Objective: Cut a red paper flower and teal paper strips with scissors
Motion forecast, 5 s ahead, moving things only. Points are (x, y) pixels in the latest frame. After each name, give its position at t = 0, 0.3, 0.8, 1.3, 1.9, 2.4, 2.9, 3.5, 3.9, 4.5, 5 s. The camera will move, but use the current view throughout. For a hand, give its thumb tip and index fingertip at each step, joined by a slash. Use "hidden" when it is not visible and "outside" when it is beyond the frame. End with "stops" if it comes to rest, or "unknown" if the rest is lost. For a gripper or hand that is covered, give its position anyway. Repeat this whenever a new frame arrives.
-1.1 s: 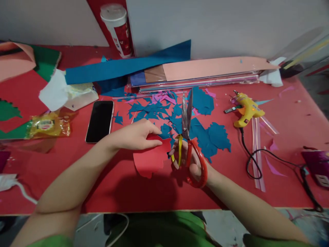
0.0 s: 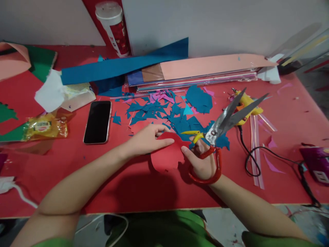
red paper flower cutout: (168, 155) (170, 152) (163, 133) (144, 112) (145, 112) (154, 119) (158, 122) (160, 123) (160, 123) (159, 122) (150, 115)
scissors with red and yellow handles: (211, 137) (219, 140) (200, 130) (185, 139) (185, 140) (185, 140) (185, 141) (186, 140) (186, 141) (187, 139) (179, 138)
left hand: (176, 142)/(174, 138) (179, 142)/(178, 142) (166, 126)/(163, 128) (143, 102)/(143, 98) (144, 104)/(144, 96) (154, 111)/(154, 106) (157, 114)/(158, 110) (158, 116)/(159, 110) (158, 116)/(159, 110) (157, 115)/(159, 110) (151, 108)/(150, 103)
right hand: (181, 146)/(185, 144) (183, 144)/(191, 145) (184, 145)/(180, 137) (191, 153)/(175, 158) (192, 157)/(186, 165) (190, 159)/(185, 165) (191, 158)/(185, 164) (191, 158)/(185, 165) (190, 157)/(187, 165) (189, 154)/(191, 166) (183, 155)/(168, 153)

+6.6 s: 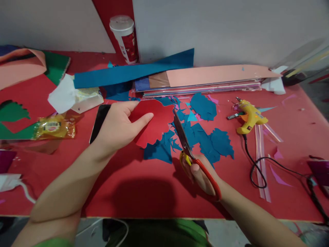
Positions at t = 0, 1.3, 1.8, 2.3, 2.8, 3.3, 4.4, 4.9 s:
red paper flower cutout: (152, 122) (158, 124) (161, 125) (161, 125) (153, 123) (150, 122) (161, 127) (164, 129)
left hand: (154, 114)/(154, 114) (159, 115)/(159, 112) (161, 117)/(163, 114) (161, 116)/(162, 114) (154, 115)/(153, 115) (153, 114)/(154, 114) (163, 117)/(163, 118) (164, 120)/(165, 118)

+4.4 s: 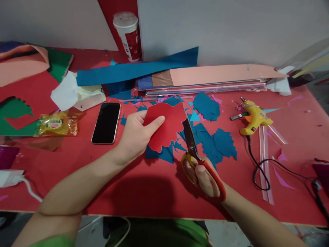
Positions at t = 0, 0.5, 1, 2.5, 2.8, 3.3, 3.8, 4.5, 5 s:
red paper flower cutout: (165, 126) (168, 128) (170, 130) (172, 133) (172, 135) (177, 140) (180, 144) (183, 148) (182, 148)
scissors with red and yellow handles: (192, 148) (192, 149) (188, 149) (192, 143) (193, 143) (194, 147) (194, 151) (196, 156) (196, 156)
left hand: (166, 116)/(166, 117) (168, 119)/(168, 117) (170, 120)/(171, 119) (171, 123)/(171, 122) (172, 125)/(173, 125) (175, 132)/(177, 135) (182, 135)/(181, 135) (186, 140)/(183, 138) (185, 139)/(183, 138)
right hand: (195, 165)/(194, 173) (196, 166)/(194, 174) (196, 172)/(186, 175) (214, 170)/(177, 159) (217, 169)/(177, 159) (212, 168)/(178, 161) (205, 164)/(184, 171) (202, 171)/(181, 175) (204, 174)/(182, 174)

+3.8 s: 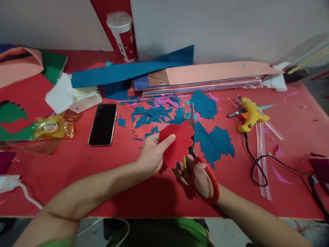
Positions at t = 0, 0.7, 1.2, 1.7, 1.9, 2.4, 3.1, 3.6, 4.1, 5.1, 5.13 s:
red paper flower cutout: (176, 143) (179, 148) (179, 147) (178, 146) (177, 145) (176, 144) (168, 156) (179, 140) (175, 143) stops
scissors with red and yellow handles: (191, 150) (193, 155) (193, 155) (193, 154) (193, 153) (197, 144) (199, 137) (221, 135) (215, 143) (205, 137) (204, 137)
left hand: (178, 135)/(177, 135) (182, 139)/(180, 138) (181, 138)/(180, 137) (180, 138)/(179, 137) (180, 136)/(179, 136) (178, 135)/(178, 133) (175, 151)/(177, 152) (166, 127)/(167, 130) (185, 149)/(182, 169) (186, 149)/(173, 168) (186, 148)/(173, 168)
right hand: (202, 163)/(182, 170) (199, 170)/(179, 174) (201, 172)/(180, 174) (203, 172)/(182, 174) (201, 170)/(182, 173) (202, 156)/(188, 166) (180, 151)/(187, 156) (193, 144)/(200, 145) (189, 148)/(193, 154) (186, 144)/(190, 149) (186, 144)/(190, 149)

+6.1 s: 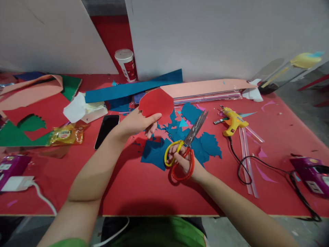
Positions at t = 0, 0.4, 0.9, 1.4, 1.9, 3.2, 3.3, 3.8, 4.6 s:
red paper flower cutout: (156, 105) (152, 102) (140, 101) (151, 111) (154, 118) (156, 128) stops
scissors with red and yellow handles: (188, 141) (175, 141) (176, 144) (176, 146) (178, 146) stops
left hand: (162, 115)/(152, 133) (158, 111)/(150, 128) (149, 109)/(143, 131) (159, 118)/(151, 141) (161, 120)/(159, 144) (164, 127)/(168, 150) stops
right hand: (174, 153)/(173, 154) (177, 160)/(166, 156) unknown

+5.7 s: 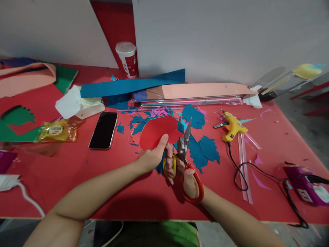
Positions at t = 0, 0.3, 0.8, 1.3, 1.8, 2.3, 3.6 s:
red paper flower cutout: (159, 134) (159, 134) (159, 134) (160, 133) (159, 132) (160, 128) (145, 110)
scissors with red and yellow handles: (181, 152) (181, 153) (181, 153) (182, 153) (182, 153) (182, 153) (173, 149)
left hand: (167, 132)/(169, 158) (168, 133)/(169, 157) (169, 132)/(169, 157) (169, 132)/(168, 158) (169, 131)/(168, 156) (170, 129)/(165, 155) (154, 118)/(144, 141)
right hand: (192, 170)/(169, 168) (191, 169)/(169, 169) (190, 169)/(169, 170) (190, 169)/(172, 172) (190, 169)/(174, 172) (190, 168)/(175, 173) (177, 167)/(164, 164)

